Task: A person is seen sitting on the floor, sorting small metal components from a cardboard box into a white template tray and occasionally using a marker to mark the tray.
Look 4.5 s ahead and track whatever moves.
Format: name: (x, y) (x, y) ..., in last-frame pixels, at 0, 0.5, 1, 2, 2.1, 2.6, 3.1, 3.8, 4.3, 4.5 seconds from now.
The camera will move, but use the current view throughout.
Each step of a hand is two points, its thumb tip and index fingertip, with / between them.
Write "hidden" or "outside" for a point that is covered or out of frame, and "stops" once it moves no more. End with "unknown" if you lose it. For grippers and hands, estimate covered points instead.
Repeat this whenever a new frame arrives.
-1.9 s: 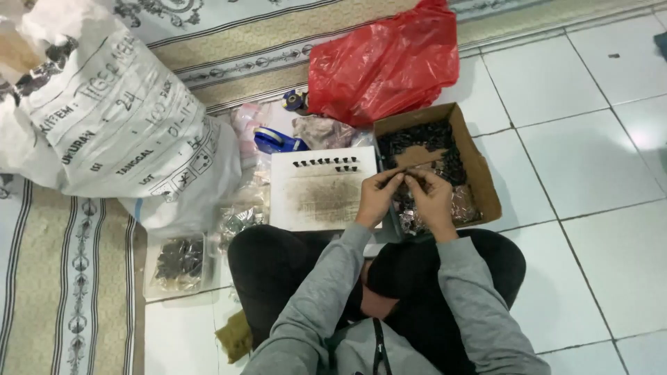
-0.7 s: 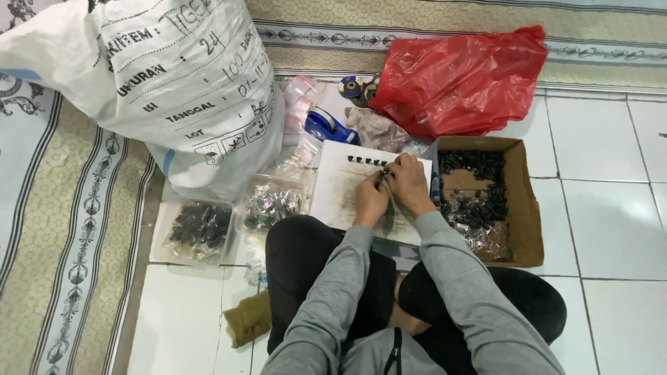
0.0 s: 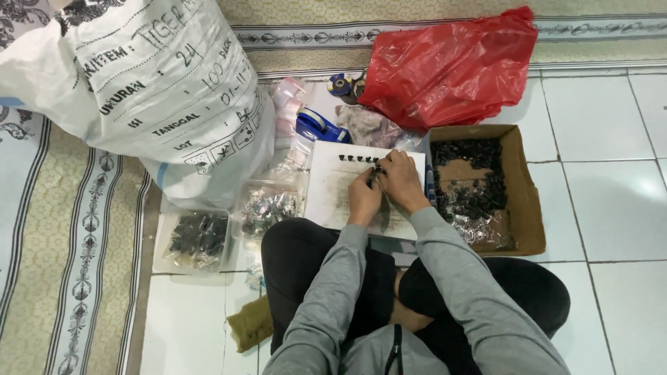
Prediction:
small black clip piece: hidden hidden hidden hidden hidden hidden (483, 183) (485, 212) (486, 210) (481, 205)
thin black marker: (371, 178) (373, 182) (378, 185) hidden hidden (421, 193) hidden hidden hidden hidden
left hand: (375, 183)/(372, 169) (379, 183)/(375, 171) (383, 184)/(382, 170) (475, 164)/(480, 150) (466, 162)/(469, 155) (432, 187)/(433, 184) (455, 193)/(458, 186) (473, 208)/(470, 205) (474, 207)/(474, 203) (469, 201)/(467, 199)
right hand: (380, 175)/(379, 167) (383, 179)/(382, 168) (478, 169)/(488, 158) (468, 163)/(463, 164) (466, 162)/(458, 159) (459, 171)/(456, 168) (486, 185)/(490, 176) (498, 221)/(498, 212) (498, 219)/(499, 214) (496, 214)/(500, 209)

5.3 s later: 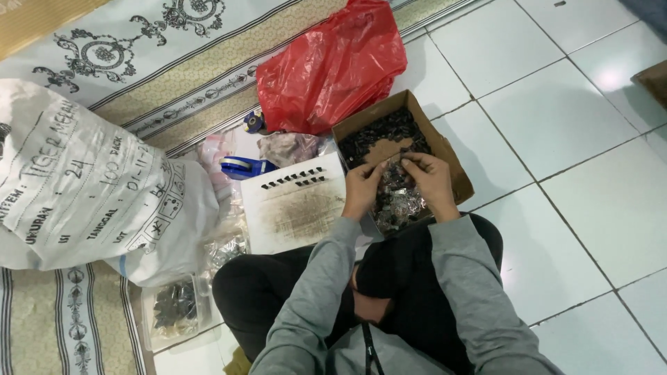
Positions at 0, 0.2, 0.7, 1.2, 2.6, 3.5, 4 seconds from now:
small black clip piece: (400, 159) (395, 158) (397, 159) (400, 160) (290, 183) (281, 190) (295, 190)
thin black marker: hidden hidden hidden hidden (273, 209) (277, 202) (317, 205)
left hand: (382, 163)/(384, 176) (380, 164)/(387, 166) (392, 163)/(393, 157) (395, 161)/(397, 158) (275, 209)/(272, 196) (278, 207)/(277, 195) (319, 199)/(320, 188)
right hand: (405, 161)/(405, 156) (399, 162)/(399, 156) (401, 161)/(402, 157) (402, 160)/(403, 157) (293, 188)/(290, 185) (289, 193)/(284, 188) (393, 155)/(394, 147)

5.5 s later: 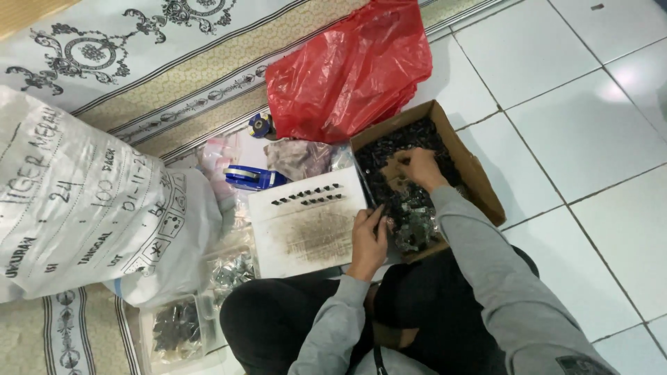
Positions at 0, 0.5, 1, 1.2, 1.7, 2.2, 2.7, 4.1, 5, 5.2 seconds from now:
small black clip piece: hidden hidden (427, 162) (423, 164) (421, 166) (420, 169) (423, 170) (417, 168) (278, 199) (280, 196)
thin black marker: (378, 224) (384, 206) hidden hidden hidden hidden hidden hidden (274, 209) (278, 208)
left hand: (383, 218)/(383, 205) (393, 198)/(392, 191) (412, 171)/(413, 162) (414, 173)/(414, 162) (414, 171)/(417, 164) (411, 173)/(412, 166) (416, 171)/(417, 165) (411, 172)/(410, 166) (275, 212)/(273, 200) (278, 213)/(276, 201)
right hand: (398, 165)/(398, 160) (400, 159)/(402, 155) (432, 161)/(433, 155) (427, 167)/(430, 156) (425, 169)/(424, 163) (428, 172)/(425, 167) (421, 174)/(424, 166) (420, 176)/(421, 167) (285, 197)/(284, 193) (285, 195)/(284, 191)

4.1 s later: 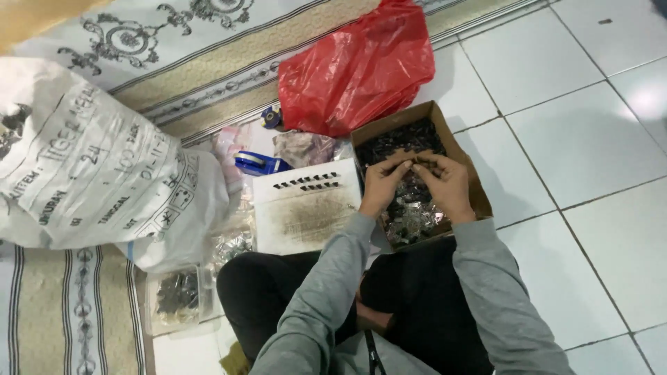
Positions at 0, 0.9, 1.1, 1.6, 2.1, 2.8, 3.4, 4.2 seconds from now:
small black clip piece: (413, 160) (288, 183) (290, 181) (292, 181) (298, 191) stops
thin black marker: hidden (278, 193) (282, 192) (283, 192) (300, 189) (392, 221) hidden hidden
left hand: (407, 165)/(407, 160) (279, 195)/(278, 185) (282, 197)/(281, 187) (283, 195)/(283, 186) (301, 187)/(300, 177) (397, 215)/(401, 209) (402, 179)/(404, 163) (395, 180)/(393, 175)
right hand: (414, 168)/(417, 160) (289, 184)/(289, 180) (289, 182)/(289, 178) (295, 184)/(293, 179) (335, 161)/(333, 154) (418, 142)/(417, 139) (404, 178)/(408, 176) (414, 149)/(413, 149)

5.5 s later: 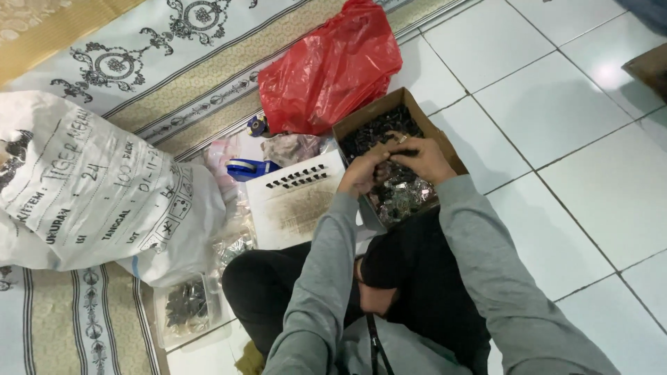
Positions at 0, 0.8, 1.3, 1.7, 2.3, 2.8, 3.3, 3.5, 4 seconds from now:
small black clip piece: hidden hidden hidden hidden (386, 148) (385, 155) (384, 160) (385, 159) (382, 166)
left hand: (387, 153)/(384, 160) (387, 142)/(386, 149) (380, 154)/(377, 154) (370, 155)/(372, 156) (371, 157)/(377, 146) (378, 159)/(377, 151) (379, 164)/(378, 157) (378, 162)/(377, 155) (380, 170)/(378, 163)
right hand: (393, 159)/(392, 152) (393, 144)/(391, 140) (409, 155)/(409, 156) (409, 156)/(409, 158) (390, 151)/(389, 143) (390, 156)/(391, 155) (389, 163)/(387, 162) (384, 159)/(386, 159) (384, 171)/(385, 169)

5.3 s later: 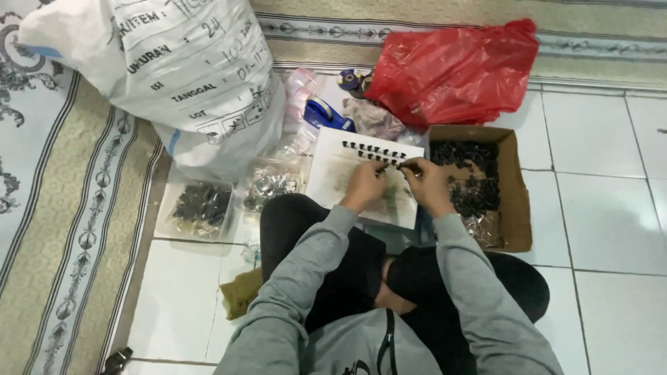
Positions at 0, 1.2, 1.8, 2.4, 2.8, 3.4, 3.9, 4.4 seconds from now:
small black clip piece: (399, 167) (351, 156) (362, 156) stops
thin black marker: (379, 171) hidden (425, 204) (464, 216) hidden hidden hidden hidden
left hand: (381, 173)/(385, 165) (343, 169)/(341, 156) (432, 198)/(437, 191) (473, 214)/(478, 211) (490, 180)/(494, 170) (474, 199)/(473, 196) (465, 188)/(464, 192) (480, 175)/(479, 171)
right hand: (404, 170)/(404, 165) (355, 159)/(355, 153) (493, 190)/(495, 183) (481, 175)/(478, 172) (486, 177)/(484, 180) (479, 176)/(475, 171) (488, 176)/(488, 170) (511, 174)/(509, 170)

